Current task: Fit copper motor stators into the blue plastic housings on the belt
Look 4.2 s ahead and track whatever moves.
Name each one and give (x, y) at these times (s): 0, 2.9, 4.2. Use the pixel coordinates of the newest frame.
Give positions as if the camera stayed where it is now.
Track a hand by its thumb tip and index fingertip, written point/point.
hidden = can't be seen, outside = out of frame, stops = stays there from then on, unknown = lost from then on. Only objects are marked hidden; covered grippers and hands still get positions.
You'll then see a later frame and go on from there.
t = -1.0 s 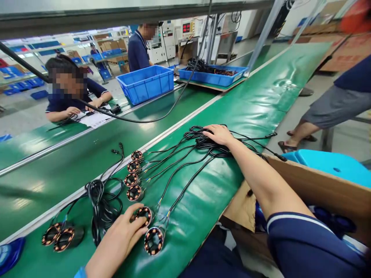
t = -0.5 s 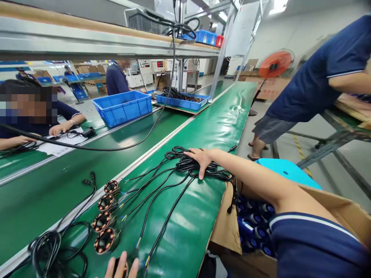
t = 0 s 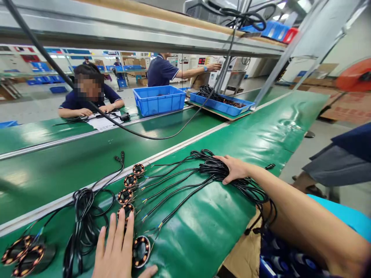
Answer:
bunch of copper stators with black cables: (132, 207) (235, 133) (235, 133)
right hand: (225, 183)/(214, 156) (211, 163)/(209, 162) (156, 167)/(170, 153)

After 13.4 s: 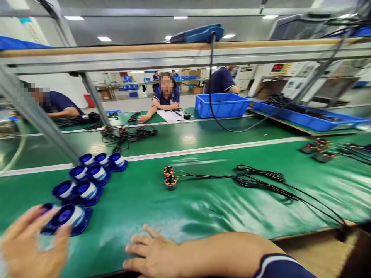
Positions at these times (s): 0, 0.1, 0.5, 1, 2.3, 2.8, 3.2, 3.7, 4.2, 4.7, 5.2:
copper stator with black cable: (169, 171) (169, 171) (169, 171) (169, 171) (169, 171) (169, 171) (169, 171) (174, 168) (182, 158) (185, 164) (184, 160)
blue plastic housing with white label: (118, 162) (118, 162) (118, 162) (118, 162) (118, 162) (131, 163) (143, 163) (158, 164) (179, 165) (185, 168) (183, 165)
right hand: outside/(127, 266) (149, 264)/(144, 257) (187, 165)/(185, 170) (180, 172)/(183, 177) (192, 152)/(188, 153) (194, 163)/(189, 156) (182, 179)/(176, 166) (176, 173)/(173, 163) (184, 162)/(181, 153) (186, 174)/(184, 155) (182, 166)/(182, 155)

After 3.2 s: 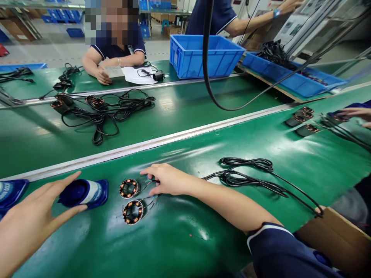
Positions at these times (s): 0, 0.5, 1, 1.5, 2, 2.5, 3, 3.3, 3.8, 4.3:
copper stator with black cable: (129, 188) (134, 184) (144, 171) (152, 177) (149, 171) (155, 174) stops
blue plastic housing with white label: (78, 183) (106, 181) (144, 177) (153, 180) (150, 174) (156, 178) stops
bunch of copper stators with tangled black cables: (84, 106) (84, 106) (84, 106) (84, 106) (84, 106) (84, 106) (114, 93) (116, 92) (122, 94) (116, 94)
right hand: (150, 197)/(140, 174) (139, 195)/(133, 176) (148, 181)/(144, 160) (154, 199)/(150, 161) (148, 183)/(146, 162) (135, 127)/(139, 119) (139, 117)/(142, 111) (136, 97)/(139, 94) (136, 93)/(145, 97) (123, 93)/(131, 100)

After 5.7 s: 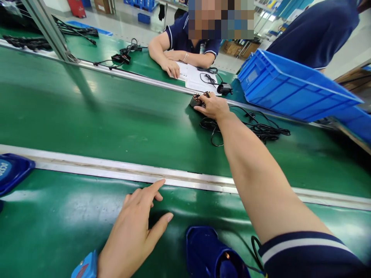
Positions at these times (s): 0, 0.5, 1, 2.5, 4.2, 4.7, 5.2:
bunch of copper stators with tangled black cables: (203, 103) (160, 123) outside outside outside hidden hidden
left hand: (166, 212)/(164, 183) (129, 218)/(110, 186) unknown
right hand: (194, 108)/(199, 99) (151, 134)/(149, 122) outside unknown

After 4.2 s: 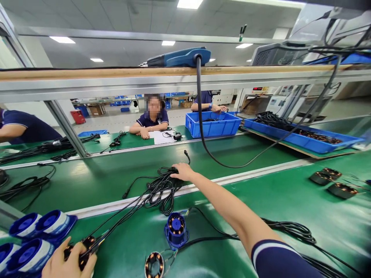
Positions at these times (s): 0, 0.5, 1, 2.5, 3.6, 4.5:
copper stator with black cable: (154, 266) (154, 266) (154, 266) (154, 266) (154, 266) outside
bunch of copper stators with tangled black cables: (82, 251) (90, 245) (77, 263) hidden (67, 266) (67, 266)
right hand: (172, 173)/(174, 168) (156, 128)/(143, 125) (110, 132)/(117, 129) (200, 131)/(195, 133) (192, 236)/(194, 234) outside

